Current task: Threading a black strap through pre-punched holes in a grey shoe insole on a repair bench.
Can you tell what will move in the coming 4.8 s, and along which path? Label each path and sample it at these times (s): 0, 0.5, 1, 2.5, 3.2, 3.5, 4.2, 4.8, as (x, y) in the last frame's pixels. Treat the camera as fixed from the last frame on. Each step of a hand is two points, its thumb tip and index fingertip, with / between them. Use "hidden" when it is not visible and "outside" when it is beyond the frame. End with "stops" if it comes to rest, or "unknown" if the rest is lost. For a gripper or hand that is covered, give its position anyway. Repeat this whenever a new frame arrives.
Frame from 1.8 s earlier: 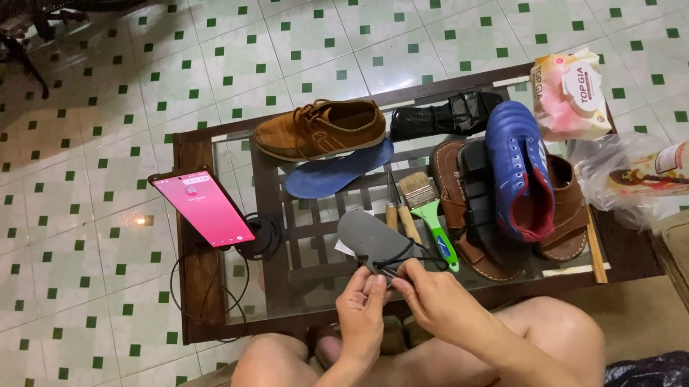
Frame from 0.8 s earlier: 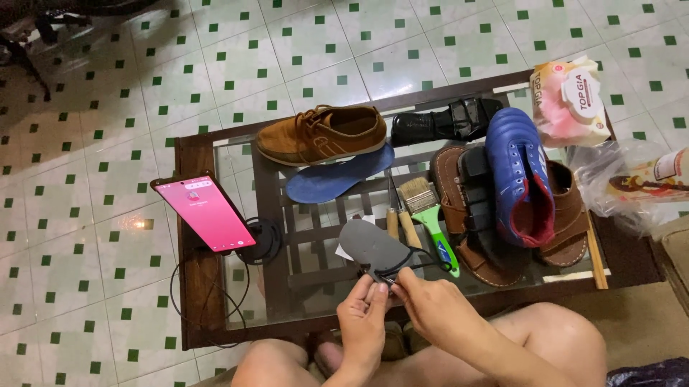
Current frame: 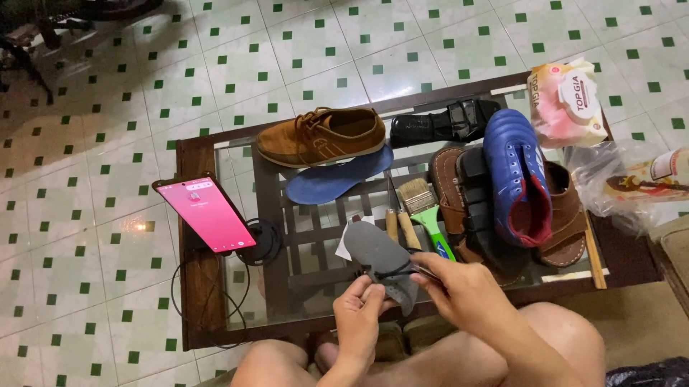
grey shoe insole: (381, 261) (394, 273) (401, 292) (379, 255) stops
black strap: (392, 272) (398, 286) (394, 281) (384, 265) stops
metal tweezers: (423, 271) (430, 279) (387, 254) (390, 281) stops
left hand: (381, 285)/(369, 303) (385, 297)/(392, 302) (390, 313)/(387, 319) (378, 282)/(382, 270) (379, 282)/(384, 273) stops
right hand: (415, 280)/(413, 259) (423, 287)/(421, 282) (411, 262)/(388, 264) (398, 291)/(414, 291) (398, 293)/(408, 287) stops

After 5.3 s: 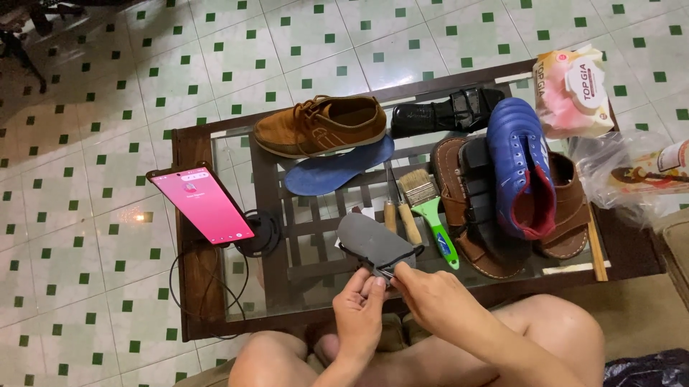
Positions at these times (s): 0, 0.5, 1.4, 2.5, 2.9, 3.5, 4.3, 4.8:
left hand: (382, 278)/(389, 274) (379, 276)/(386, 267) (378, 275)/(385, 266) (379, 276)/(383, 261) (378, 277)/(384, 269) (378, 275)/(384, 264) stops

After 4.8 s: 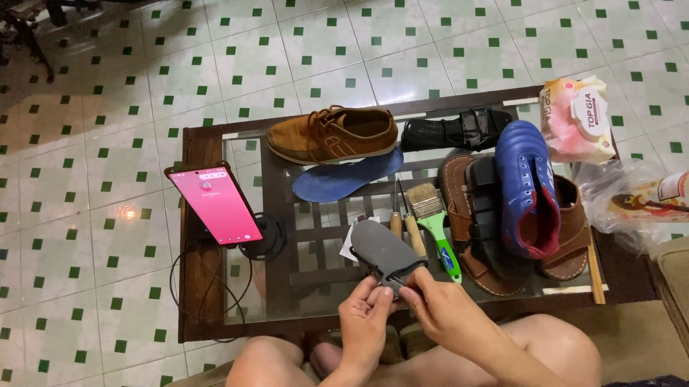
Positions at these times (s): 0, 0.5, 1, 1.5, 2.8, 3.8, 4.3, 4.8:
black strap: (394, 272) (378, 272) (377, 270) (377, 269) (378, 267) (381, 271) (394, 268) (396, 271)

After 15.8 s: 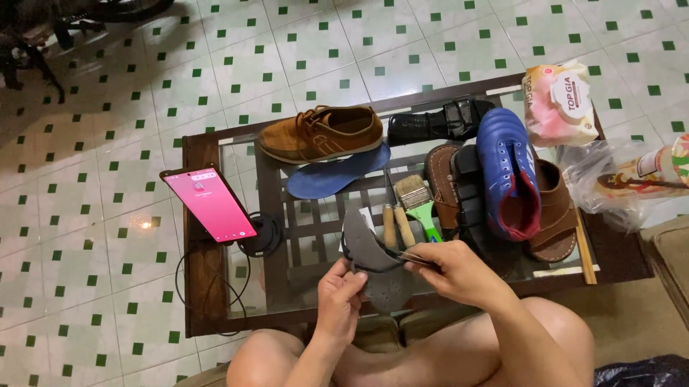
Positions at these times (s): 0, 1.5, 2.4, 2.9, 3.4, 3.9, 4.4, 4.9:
grey shoe insole: (377, 260) (382, 258) (383, 255) (383, 257) (386, 257) (389, 258) stops
black strap: (364, 268) (347, 250) (351, 243) (351, 243) (355, 242) stops
metal tweezers: (415, 259) (378, 270) (380, 268) (378, 267) (383, 268) stops
left hand: (365, 272)/(365, 254) (370, 275)/(361, 266) (374, 278)/(378, 271) (370, 276)/(369, 263) (372, 278)/(368, 262) (375, 279)/(371, 263) stops
right hand: (408, 268)/(415, 269) (387, 275)/(399, 276) (387, 275)/(398, 276) (387, 273)/(400, 277) (391, 275)/(405, 276) stops

